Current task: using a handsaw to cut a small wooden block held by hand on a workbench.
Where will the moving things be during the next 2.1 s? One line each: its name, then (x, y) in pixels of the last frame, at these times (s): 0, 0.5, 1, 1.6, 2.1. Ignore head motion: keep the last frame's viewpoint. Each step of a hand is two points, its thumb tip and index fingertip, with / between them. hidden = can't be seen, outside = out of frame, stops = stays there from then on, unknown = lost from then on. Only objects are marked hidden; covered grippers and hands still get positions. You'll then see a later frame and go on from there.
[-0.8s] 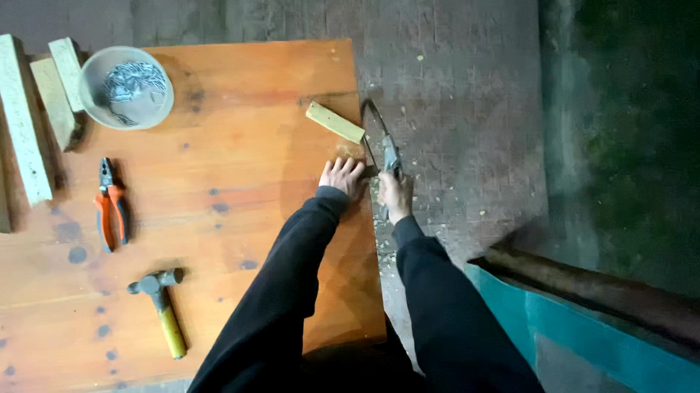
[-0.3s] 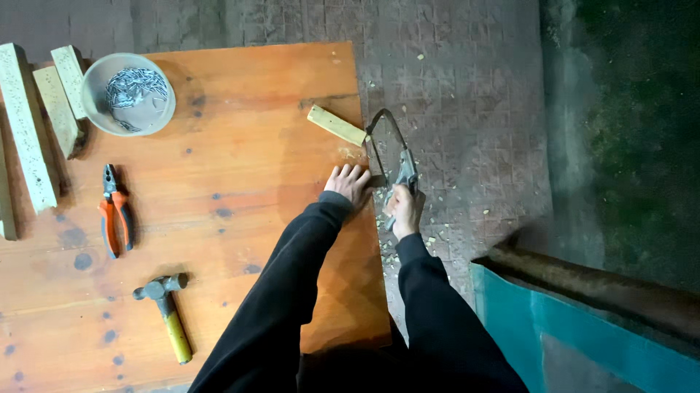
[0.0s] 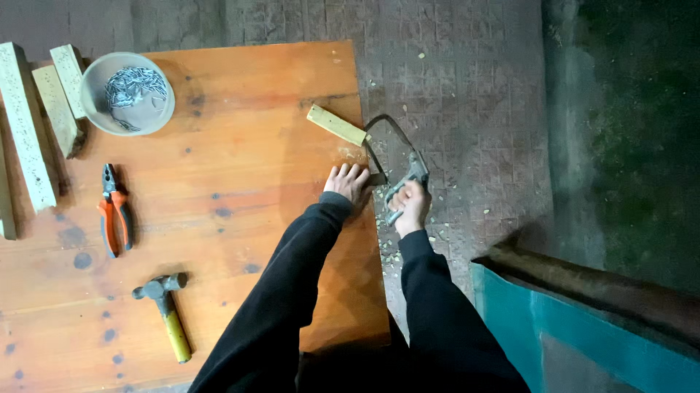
hacksaw with gray handle: (416, 166) (415, 180) (407, 183) (408, 188) (406, 205)
right hand: (403, 181)/(409, 198) (406, 214)/(413, 234) (396, 212)/(401, 226) (397, 223)/(399, 241) (399, 235)/(403, 252)

